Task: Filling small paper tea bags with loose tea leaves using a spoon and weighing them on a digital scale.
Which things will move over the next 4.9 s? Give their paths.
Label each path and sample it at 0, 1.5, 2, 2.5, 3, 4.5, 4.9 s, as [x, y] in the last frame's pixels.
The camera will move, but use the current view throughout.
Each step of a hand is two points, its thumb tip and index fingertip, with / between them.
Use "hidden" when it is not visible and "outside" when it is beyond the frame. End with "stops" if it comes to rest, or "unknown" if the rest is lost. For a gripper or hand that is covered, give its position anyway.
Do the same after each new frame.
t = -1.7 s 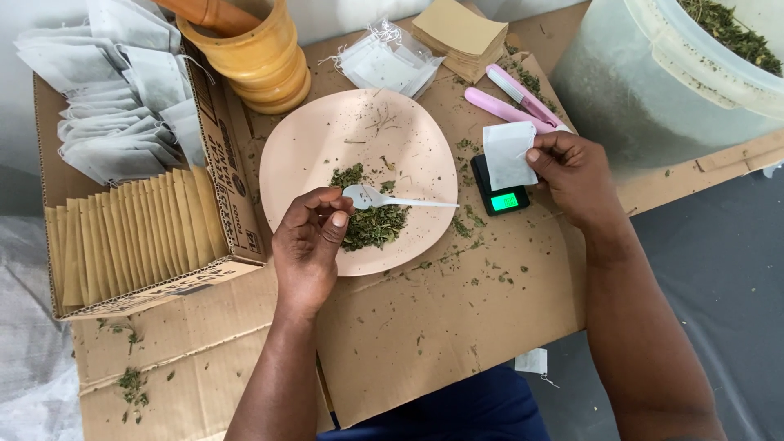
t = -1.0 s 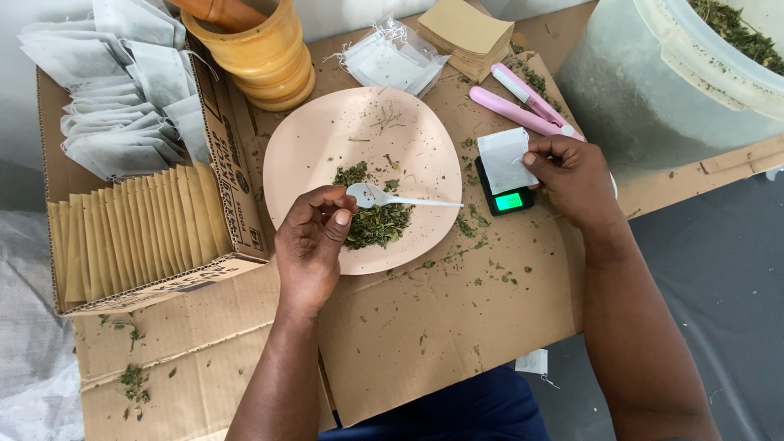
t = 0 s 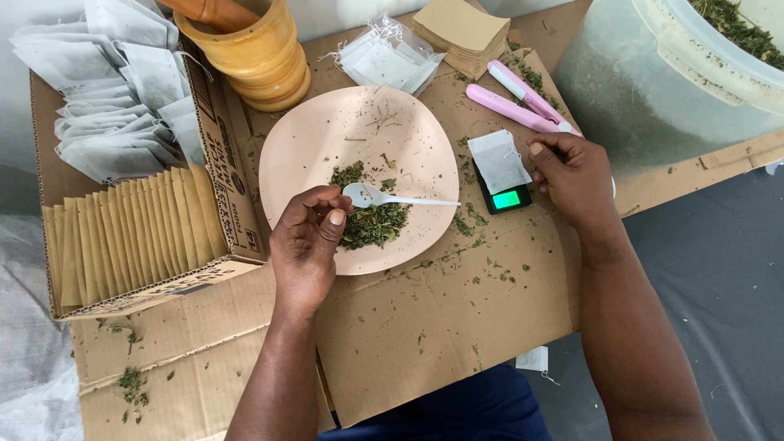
white paper tea bag: [500, 160] [500, 160] [500, 160] [500, 160] [500, 160] [501, 166] [435, 197]
left hand: [339, 212]/[338, 191] [339, 211]/[337, 190] [339, 212]/[337, 191] [339, 212]/[337, 191] [339, 212]/[337, 191] [343, 213]/[340, 191] [386, 237]/[370, 193]
right hand: [536, 147]/[530, 142] [540, 145]/[533, 143] [540, 145]/[533, 143] [540, 145]/[532, 142] [539, 145]/[533, 143] [517, 137]/[512, 114] [457, 181]/[459, 153]

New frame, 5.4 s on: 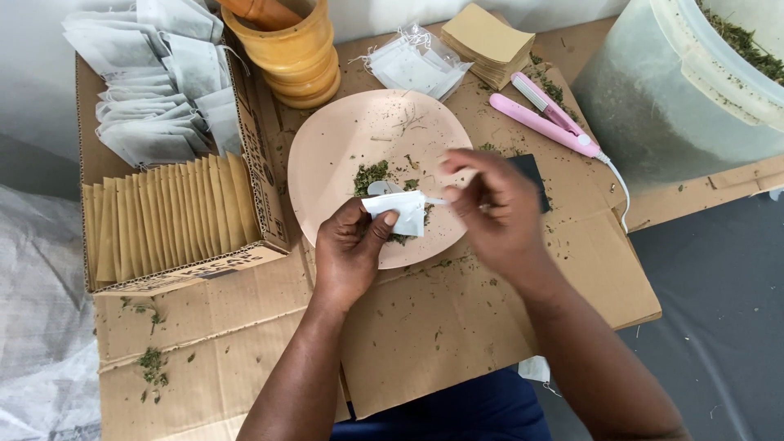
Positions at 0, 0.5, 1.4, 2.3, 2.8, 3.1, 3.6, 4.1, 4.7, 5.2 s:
white paper tea bag: [397, 212] [380, 202] [375, 201] [374, 201] [376, 201] [377, 202] [376, 202] [378, 202] [377, 202] [387, 203]
left hand: [390, 216]/[390, 206] [373, 211]/[371, 204] [370, 205]/[371, 199] [372, 205]/[372, 197] [373, 205]/[372, 197] [374, 206]/[374, 197] [374, 205]/[373, 198] [375, 205]/[376, 199] [376, 206]/[376, 198] [383, 208]/[382, 199]
right hand: [447, 187]/[444, 154] [586, 167]/[540, 167] [562, 167]/[526, 170] [551, 181]/[550, 151] [552, 194]/[550, 156] [552, 193]/[551, 151] [551, 192]/[548, 152] [552, 193]/[550, 152] [549, 192]/[547, 151] [561, 175]/[566, 149]

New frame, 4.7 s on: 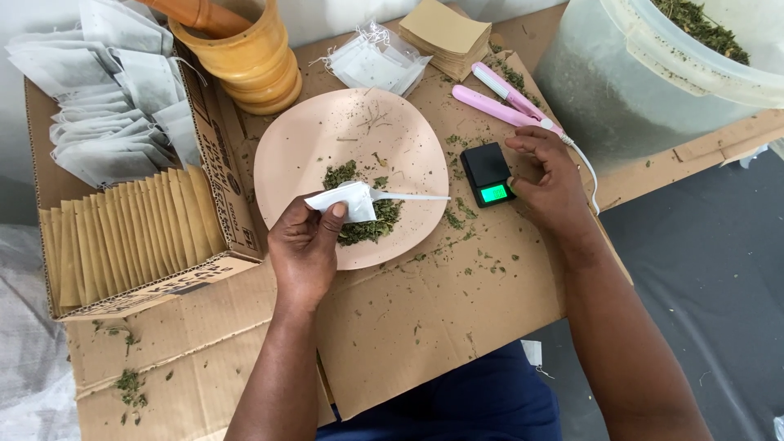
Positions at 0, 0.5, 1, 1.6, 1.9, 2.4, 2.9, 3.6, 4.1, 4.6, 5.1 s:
white paper tea bag: [343, 202] [353, 202] [355, 210] [449, 160] [501, 142] [492, 149] [487, 156] stops
left hand: [341, 206]/[340, 197] [348, 207]/[347, 199] [354, 211]/[354, 207] [343, 210]/[342, 198] stops
right hand: [515, 177]/[508, 137] [523, 160]/[525, 134] [373, 219]/[368, 189] [460, 175]/[461, 153] [515, 153]/[524, 129] [502, 157]/[513, 130] [503, 159]/[512, 135] [544, 135]/[533, 133] stops

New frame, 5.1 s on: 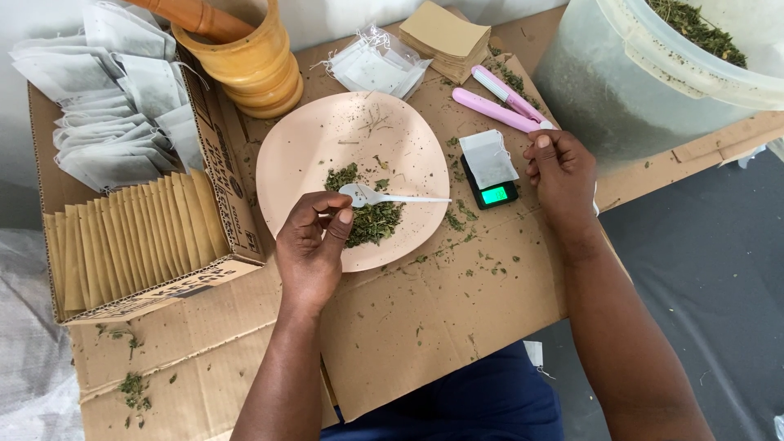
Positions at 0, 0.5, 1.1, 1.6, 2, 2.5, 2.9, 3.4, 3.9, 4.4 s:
white paper tea bag: [489, 158] [489, 158] [489, 158] [489, 158] [489, 158] [488, 160] [488, 160] [349, 197] [329, 205] [316, 197]
left hand: [346, 209]/[346, 201] [347, 210]/[346, 201] [347, 209]/[347, 202] [347, 209]/[346, 201] [346, 209]/[345, 202] [343, 210]/[343, 202] [342, 208]/[340, 200] [346, 216]/[319, 178] [325, 203]/[323, 200] [303, 197]/[312, 200]
right hand: [546, 134]/[532, 137] [546, 134]/[532, 137] [606, 136]/[527, 155] [564, 155]/[548, 129] [540, 148]/[534, 118] [487, 139]/[477, 132] [494, 129]/[481, 123] [362, 174]/[344, 171] [373, 158]/[366, 153] [401, 201]/[398, 193]

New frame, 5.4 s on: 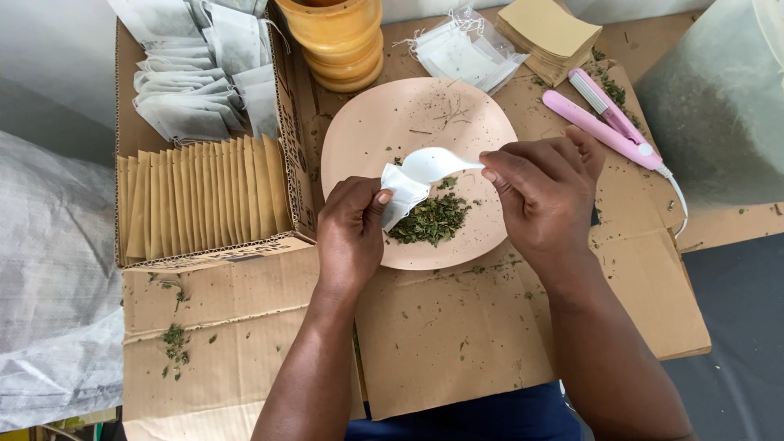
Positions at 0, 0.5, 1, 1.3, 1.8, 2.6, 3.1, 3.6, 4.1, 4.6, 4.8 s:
white paper tea bag: [402, 195] [402, 190] [418, 184] [422, 188] [418, 185] [413, 181] [393, 172] [377, 172] [393, 182] [400, 180] [400, 180]
white plastic spoon: [463, 164] [464, 173] [470, 176] [469, 185] [468, 179] [472, 170] [490, 154] [459, 182] hidden hidden hidden
left hand: [386, 188]/[391, 196] [392, 194]/[383, 167] [413, 209]/[387, 168] [412, 212]/[394, 175] [410, 210]/[396, 176] [402, 202]/[390, 172] [386, 195]/[360, 155] [378, 186]/[369, 168] [390, 189]/[388, 180] [414, 198]/[406, 182] [407, 196]/[400, 172]
right hand: [484, 162]/[480, 161] [485, 169]/[470, 166] [488, 171]/[477, 171] [482, 182]/[471, 181] [484, 173]/[474, 170] [491, 165]/[480, 162] [508, 155]/[504, 149] [480, 188]/[473, 181] [426, 206]/[419, 190] [433, 191]/[431, 188] [436, 189]/[433, 187]

